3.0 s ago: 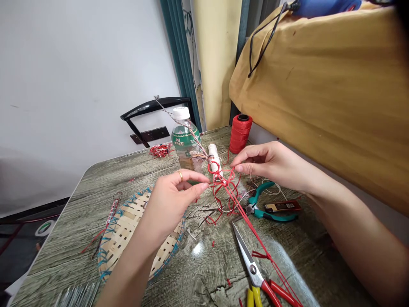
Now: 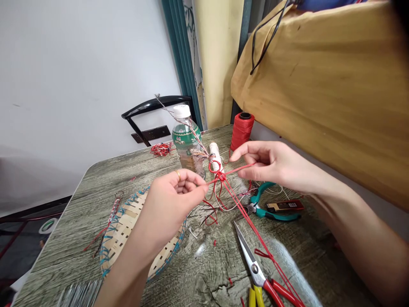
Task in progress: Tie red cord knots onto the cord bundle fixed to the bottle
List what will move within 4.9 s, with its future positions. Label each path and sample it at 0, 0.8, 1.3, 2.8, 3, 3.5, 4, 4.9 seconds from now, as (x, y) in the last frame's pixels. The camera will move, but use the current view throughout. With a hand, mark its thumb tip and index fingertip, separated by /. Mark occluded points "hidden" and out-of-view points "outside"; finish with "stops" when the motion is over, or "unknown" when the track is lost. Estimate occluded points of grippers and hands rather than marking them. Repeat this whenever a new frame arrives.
left hand: (211, 186)/(207, 186) (222, 183)/(219, 188) (217, 188)/(216, 195) (225, 183)/(224, 185) (218, 178)/(217, 181) (216, 175)/(214, 178) (209, 176)/(203, 177) (211, 177)/(211, 177)
right hand: (237, 172)/(233, 166) (231, 177)/(235, 181) (239, 180)/(248, 186) (227, 178)/(226, 181) (227, 172)/(229, 176) (224, 168)/(226, 173) (233, 167)/(235, 171) (230, 168)/(220, 165)

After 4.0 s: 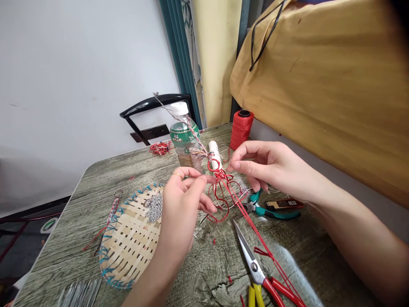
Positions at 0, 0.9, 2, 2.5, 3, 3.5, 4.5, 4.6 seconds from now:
left hand: (208, 174)/(201, 176) (210, 176)/(210, 175) (224, 186)/(224, 189) (228, 186)/(224, 186) (227, 183)/(223, 180) (227, 187)/(225, 191) (227, 184)/(225, 183) (226, 186)/(224, 184)
right hand: (232, 165)/(234, 169) (229, 166)/(219, 164) (228, 184)/(227, 187) (230, 189)/(227, 193) (230, 189)/(228, 194) (232, 191)/(216, 188) (227, 190)/(235, 201) (227, 190)/(235, 202)

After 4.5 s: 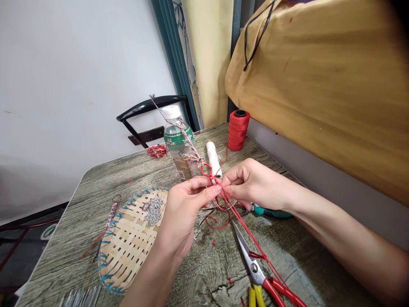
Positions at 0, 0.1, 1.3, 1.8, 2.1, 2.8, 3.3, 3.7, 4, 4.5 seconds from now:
red knotting cord: (219, 184) (218, 184) (215, 178) stops
left hand: (223, 186)/(221, 184) (222, 188)/(221, 186) (223, 184)/(219, 180) (217, 185)/(218, 184) (215, 185)/(217, 189) (208, 184)/(208, 182) (213, 181)/(206, 175) (210, 183)/(210, 185) (209, 183)/(205, 180) (213, 183)/(213, 179)
right hand: (224, 192)/(232, 203) (223, 192)/(232, 203) (220, 178)/(217, 169) (222, 177)/(222, 185) (223, 173)/(223, 181) (222, 177)/(221, 172) (216, 183)/(209, 176) (216, 179)/(218, 181) (214, 189)/(210, 188) (219, 181)/(217, 186)

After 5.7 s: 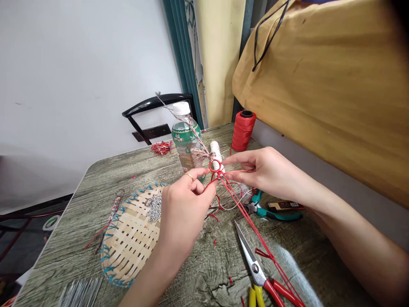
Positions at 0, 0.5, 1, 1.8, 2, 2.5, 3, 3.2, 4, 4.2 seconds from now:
left hand: (214, 182)/(210, 173) (222, 182)/(213, 172) (220, 181)/(219, 175) (218, 180)/(218, 175) (215, 178)/(218, 173) (215, 178)/(217, 174) (208, 181)/(211, 174) (197, 186)/(200, 182) (151, 181)/(152, 180) unknown
right hand: (229, 175)/(223, 166) (235, 177)/(217, 166) (229, 176)/(221, 178) (231, 173)/(222, 177) (229, 171)/(224, 174) (229, 172)/(225, 175) (243, 170)/(235, 175) (258, 166)/(248, 171) (284, 152)/(274, 156) (280, 155)/(271, 150)

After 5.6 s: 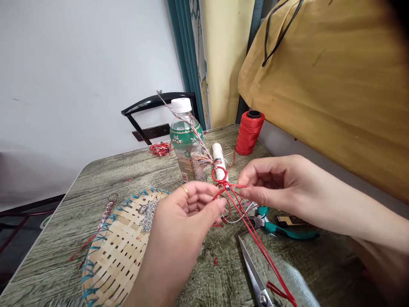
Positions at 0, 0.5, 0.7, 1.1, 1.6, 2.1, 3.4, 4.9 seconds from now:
left hand: (224, 197)/(220, 192) (219, 191)/(218, 182) (216, 191)/(220, 190) (211, 195)/(217, 195) (214, 194)/(218, 191) (221, 195)/(225, 190) (230, 201)/(236, 200) (135, 252)/(136, 238)
right hand: (242, 192)/(241, 196) (231, 190)/(230, 197) (232, 185)/(231, 189) (242, 182)/(238, 184) (244, 180)/(242, 183) (238, 186)/(232, 195) (237, 204)/(240, 212) (362, 177)/(343, 181)

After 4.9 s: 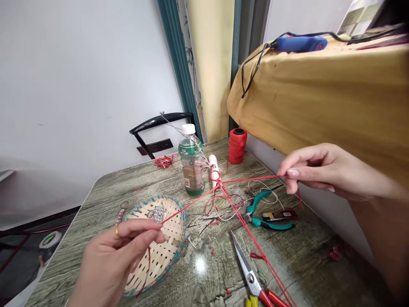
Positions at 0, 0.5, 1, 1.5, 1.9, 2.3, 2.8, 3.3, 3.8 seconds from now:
red knotting cord: (219, 184) (218, 191) (221, 207) (220, 197) (220, 191) (221, 193) (223, 196) (219, 193) (219, 194)
right hand: (287, 173)/(281, 177) (394, 243)/(374, 250) (346, 233)/(331, 237) (235, 198)/(235, 204) (236, 194)/(236, 200) (232, 197)/(234, 205) (230, 201)/(233, 206) (230, 201)/(218, 196) (226, 202)/(218, 195)

